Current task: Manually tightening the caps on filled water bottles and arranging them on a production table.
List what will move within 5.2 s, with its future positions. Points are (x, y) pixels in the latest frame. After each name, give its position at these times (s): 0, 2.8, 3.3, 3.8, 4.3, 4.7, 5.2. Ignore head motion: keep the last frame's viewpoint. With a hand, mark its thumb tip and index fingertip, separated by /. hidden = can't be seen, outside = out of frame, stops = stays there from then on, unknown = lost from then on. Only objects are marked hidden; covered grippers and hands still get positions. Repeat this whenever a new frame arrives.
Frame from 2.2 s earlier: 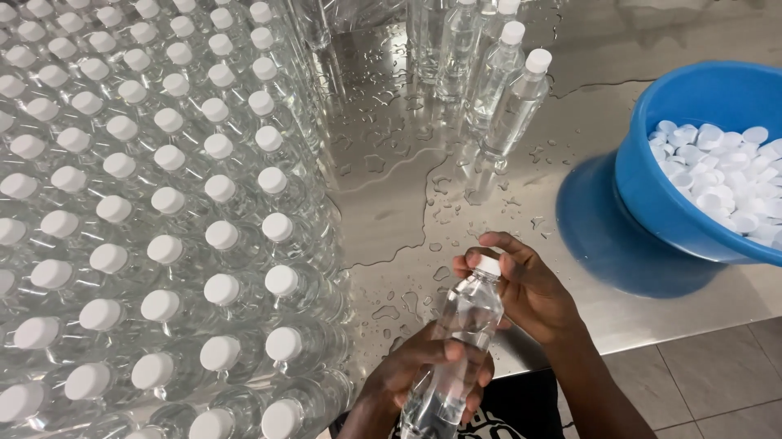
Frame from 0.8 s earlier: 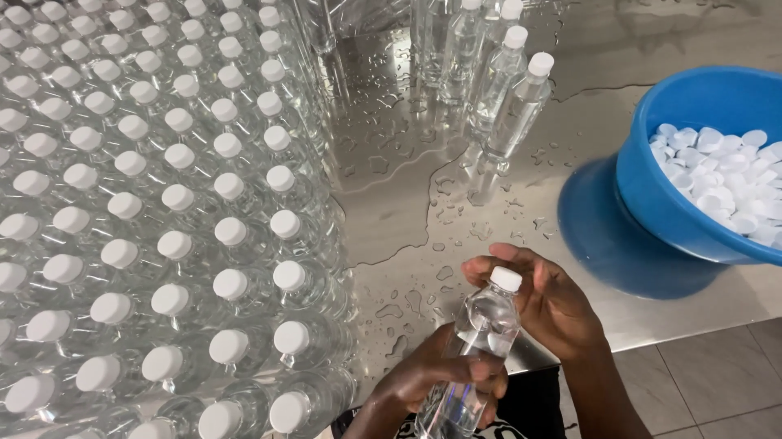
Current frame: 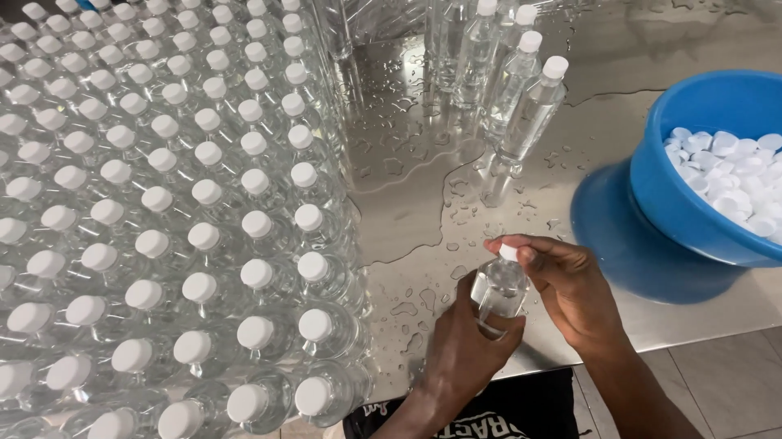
clear water bottle with white cap: (494, 311) (338, 31) stops
clear water bottle with white cap: hidden (440, 63) (483, 275) (472, 293) (470, 298) (474, 300) (490, 320)
left hand: (521, 321)/(477, 273) outside (525, 326)/(439, 232) (478, 277)/(487, 266) (479, 282)/(487, 271) (488, 290)/(490, 267) (506, 341)/(510, 303)
right hand: (519, 256)/(504, 243) (423, 39)/(431, 16) (460, 236)/(467, 228) (515, 228)/(499, 224) (513, 254)/(500, 253) (505, 234)/(490, 235) (522, 237)/(492, 217)

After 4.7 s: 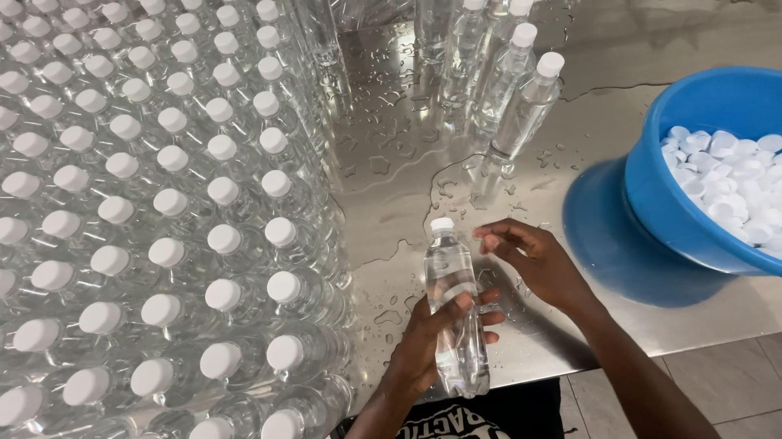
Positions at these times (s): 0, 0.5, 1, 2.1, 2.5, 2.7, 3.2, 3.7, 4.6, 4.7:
clear water bottle with white cap: (455, 307) (469, 332) (474, 335) (482, 333) (479, 290) (477, 277) (380, 101) (324, 34) stops
left hand: (468, 299)/(473, 271) (485, 356)/(492, 312) (491, 347)/(509, 310) (513, 359)/(488, 315) (465, 310)/(466, 261) (497, 310)/(445, 242) (453, 322)/(377, 281) (451, 311)/(407, 270) (457, 330)/(423, 278) (468, 341)/(434, 286)
right hand: (489, 239)/(474, 238) (504, 246)/(474, 222) (515, 243)/(479, 214) (519, 268)/(501, 257) (523, 238)/(519, 228) (499, 295)/(497, 203) (358, 118)/(381, 28) (316, 59)/outside (447, 7)/outside (457, 3)/outside

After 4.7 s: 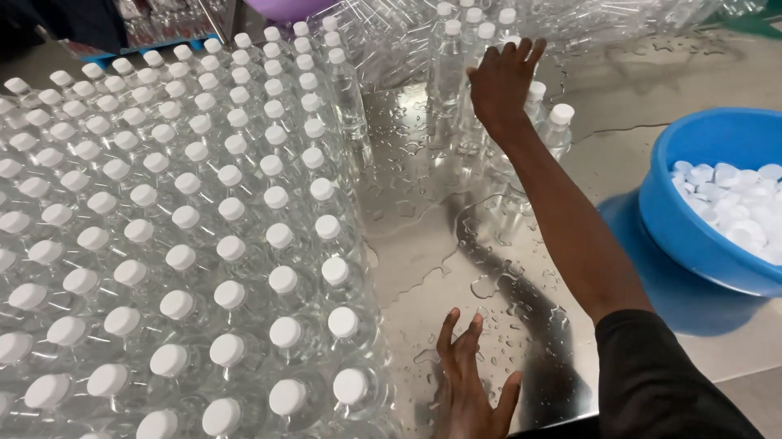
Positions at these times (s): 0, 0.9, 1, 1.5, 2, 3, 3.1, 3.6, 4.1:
clear water bottle with white cap: (484, 107) (511, 333) (512, 339) (489, 336) (510, 348) (519, 371) (524, 348) (538, 372) (544, 381)
left hand: (516, 371)/(475, 318) (571, 380)/(517, 297) (547, 355)/(528, 312) (506, 324)/(504, 307) (535, 350)/(531, 324) (553, 382)/(543, 354) (560, 380)/(498, 319) (514, 429)/(556, 379) (567, 397)/(579, 370)
right hand: (470, 70)/(495, 64) (484, 268)/(486, 276) (473, 267)/(471, 265) (547, 287)/(531, 280) (544, 257)/(511, 247) (537, 281)/(519, 265) (537, 287)/(529, 274) (578, 287)/(541, 264) (605, 296)/(549, 273)

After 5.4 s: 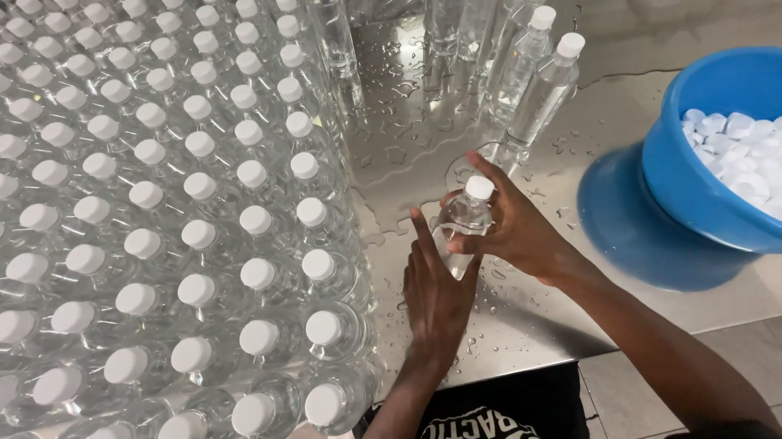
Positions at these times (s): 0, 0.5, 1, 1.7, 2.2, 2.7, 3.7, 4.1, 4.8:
clear water bottle with white cap: (462, 228) (354, 70) (340, 43) (349, 38) (341, 45) stops
clear water bottle with white cap: (442, 18) (442, 18) (442, 18) (442, 18) (442, 18) outside (501, 292) (475, 288) (479, 285)
left hand: (481, 257)/(411, 212) (471, 304)/(415, 266) (473, 300)/(427, 262) (470, 307)/(417, 267) (457, 300)/(410, 264) (467, 315)/(421, 275) (541, 315)/(520, 267) (488, 273)/(494, 260) (489, 265)/(498, 257)
right hand: (445, 257)/(471, 156) (330, 73)/outside (336, 73)/(355, 26) (349, 51)/outside (337, 88)/(355, 19) outside (469, 237)/(442, 210) (512, 230)/(490, 183) (533, 246)/(515, 230)

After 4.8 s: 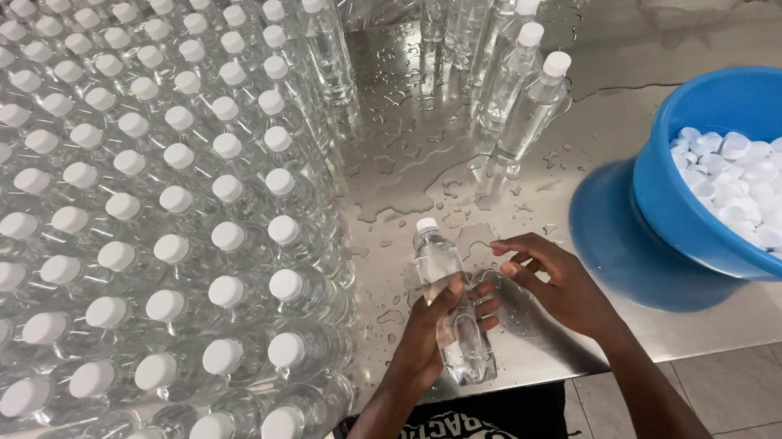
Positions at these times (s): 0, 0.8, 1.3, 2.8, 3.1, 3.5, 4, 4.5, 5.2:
clear water bottle with white cap: (452, 302) (471, 338) (469, 340) (479, 342) (491, 355) (480, 354) (453, 286) (443, 265) (331, 84)
left hand: (459, 285)/(473, 275) (498, 353)/(498, 330) (502, 362)/(497, 327) (505, 370)/(496, 338) (479, 359)/(539, 367) (493, 373)/(508, 369) (452, 300)/(438, 256) (473, 287)/(393, 234) (467, 328)/(406, 271)
right hand: (506, 266)/(491, 249) (488, 252)/(484, 235) (510, 265)/(500, 237) (523, 269)/(504, 249) (554, 266)/(519, 240) (532, 268)/(504, 250) (499, 220)/(486, 206) (422, 311)/(422, 185) (296, 83)/(329, 1)

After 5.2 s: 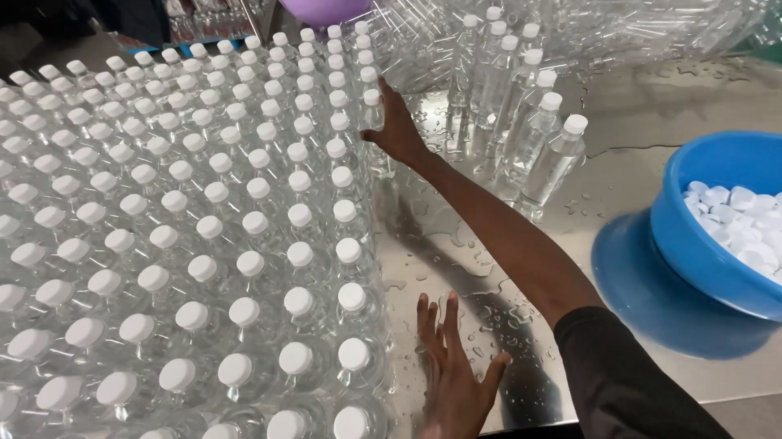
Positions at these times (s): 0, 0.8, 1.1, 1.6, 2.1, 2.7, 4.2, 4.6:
clear water bottle with white cap: (551, 165) (551, 165) (555, 165) (548, 295) (494, 324) (499, 330) (522, 340) (530, 367)
left hand: (509, 350)/(450, 295) (518, 365)/(478, 300) (544, 376)/(504, 304) (549, 340)/(489, 263) (512, 316)/(512, 304) (514, 316)/(516, 303) (559, 357)/(529, 325) (530, 365)/(581, 358)
right hand: (351, 135)/(384, 73) (485, 124)/(506, 91) (554, 136)/(580, 126) (566, 266)/(561, 247) (535, 229)/(517, 226) (541, 262)/(526, 257) (531, 267)/(522, 261) (583, 273)/(553, 250)

